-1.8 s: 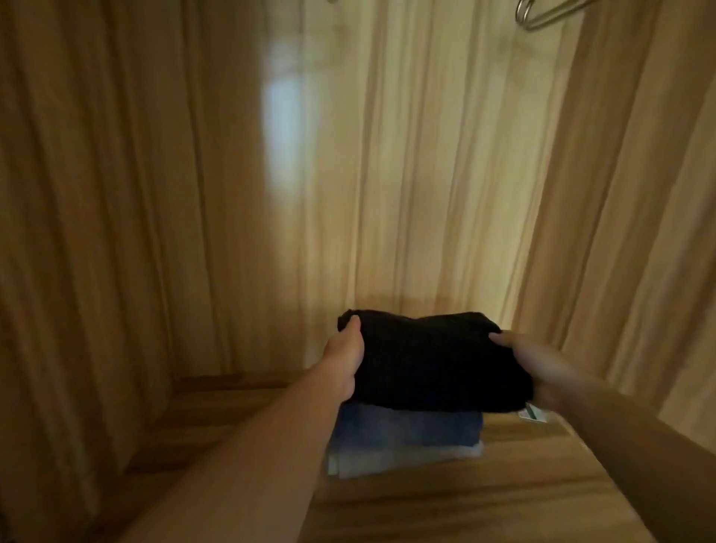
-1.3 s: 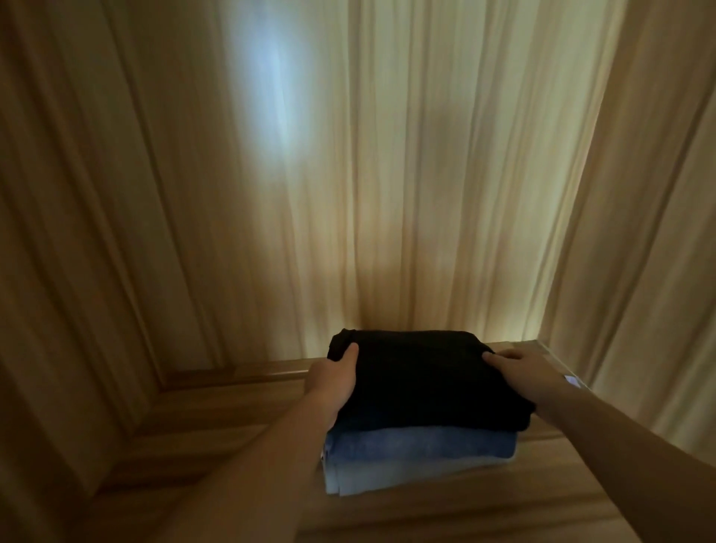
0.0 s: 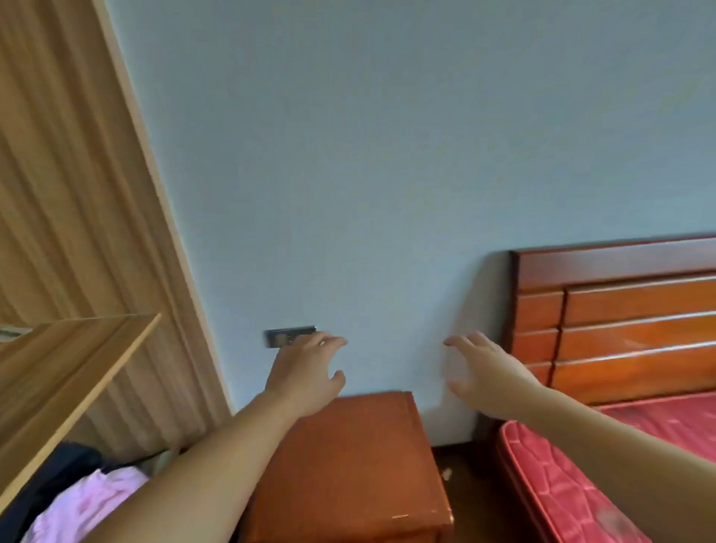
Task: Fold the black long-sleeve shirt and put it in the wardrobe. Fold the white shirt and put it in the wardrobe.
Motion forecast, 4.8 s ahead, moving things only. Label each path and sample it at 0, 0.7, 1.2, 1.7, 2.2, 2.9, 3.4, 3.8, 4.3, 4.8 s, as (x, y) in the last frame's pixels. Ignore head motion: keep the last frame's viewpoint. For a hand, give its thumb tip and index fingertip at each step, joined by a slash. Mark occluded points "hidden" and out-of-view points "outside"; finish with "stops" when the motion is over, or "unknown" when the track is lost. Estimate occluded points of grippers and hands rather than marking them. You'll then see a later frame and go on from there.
left hand: (344, 363)/(347, 332) outside outside outside outside outside outside outside outside outside

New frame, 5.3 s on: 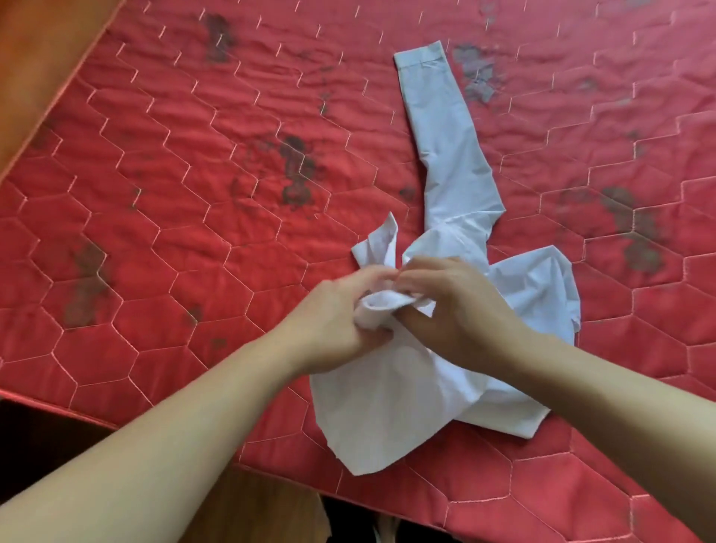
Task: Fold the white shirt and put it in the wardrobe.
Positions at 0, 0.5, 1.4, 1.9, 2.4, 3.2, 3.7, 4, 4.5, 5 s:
white button-up shirt: (431, 364) (448, 324) hidden (619, 380) hidden (615, 287) hidden hidden (600, 163) (528, 268)
left hand: (387, 334)/(412, 282) (382, 214)/(361, 239) unknown
right hand: (385, 302)/(385, 301) (464, 206)/(552, 219) unknown

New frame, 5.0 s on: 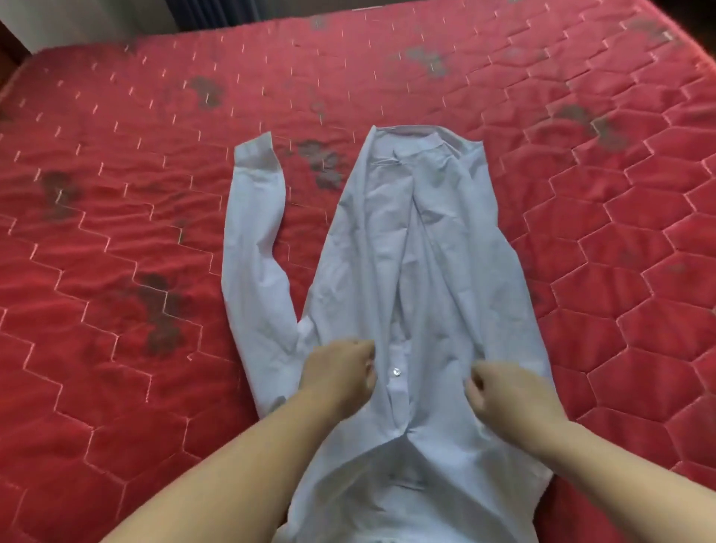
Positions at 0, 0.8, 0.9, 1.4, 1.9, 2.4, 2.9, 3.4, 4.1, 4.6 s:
white button-up shirt: (408, 353) (413, 287) (412, 286) (403, 261) (398, 239) (386, 230) (391, 239) (395, 250) (375, 221) (363, 210)
left hand: (375, 358)/(371, 352) (399, 234)/(389, 209) (386, 220)/(372, 201) (353, 203)/(339, 182) (352, 197)/(337, 179) (361, 212)/(354, 192) (356, 203)/(343, 191) (299, 188)/(302, 178) (289, 204)/(291, 190) (285, 203)/(290, 190)
right hand: (461, 377)/(477, 392) (424, 246)/(423, 222) (433, 230)/(442, 208) (405, 205)/(410, 173) (433, 153)/(444, 149) (316, 109)/(312, 114) (339, 186)/(347, 183) (347, 154)/(348, 143) (302, 128)/(311, 136) (287, 130)/(313, 164)

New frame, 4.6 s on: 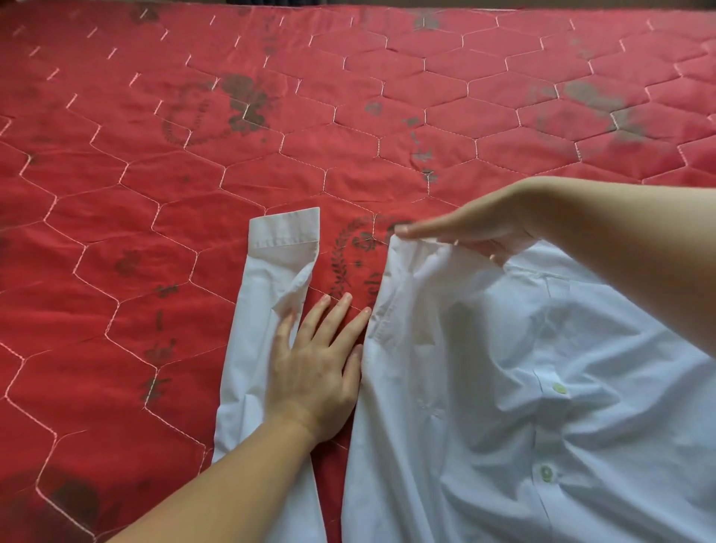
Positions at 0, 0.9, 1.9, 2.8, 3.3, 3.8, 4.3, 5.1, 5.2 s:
white button-up shirt: (543, 448) (543, 462) (574, 534) (557, 456) (548, 465) (631, 538) (562, 501) outside outside
left hand: (356, 345)/(365, 311) (345, 354)/(365, 314) (647, 421)/(621, 348) (624, 416)/(597, 356) (618, 412)/(596, 350) (642, 415)/(608, 345) (644, 415)/(608, 347) outside outside
right hand: (395, 230)/(422, 284) (463, 298)/(465, 249) outside outside outside outside (706, 344)/(714, 316) outside outside

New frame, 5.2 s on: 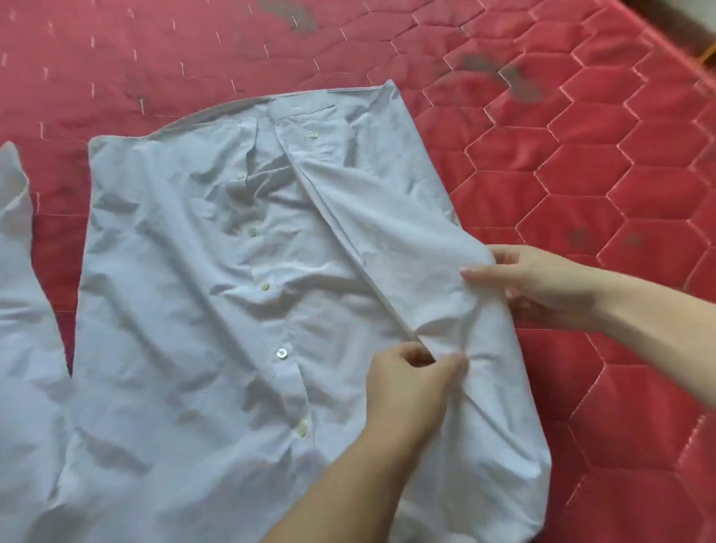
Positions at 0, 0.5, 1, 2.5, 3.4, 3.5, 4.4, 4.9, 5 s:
white button-up shirt: (285, 336) (289, 355) (318, 357) (219, 341) (259, 368) (263, 367) (215, 405) (251, 398) (253, 396)
left hand: (471, 358)/(462, 368) (475, 386)/(477, 397) (564, 521)/(524, 513) outside (138, 441)/(153, 399) (123, 431)/(135, 386) (48, 472)/(47, 478) outside outside
right hand: (456, 283)/(444, 284) (473, 305)/(463, 312) (461, 320)/(456, 267) (122, 375)/(126, 382) (198, 314)/(235, 312) (177, 388)/(200, 385) outside outside outside

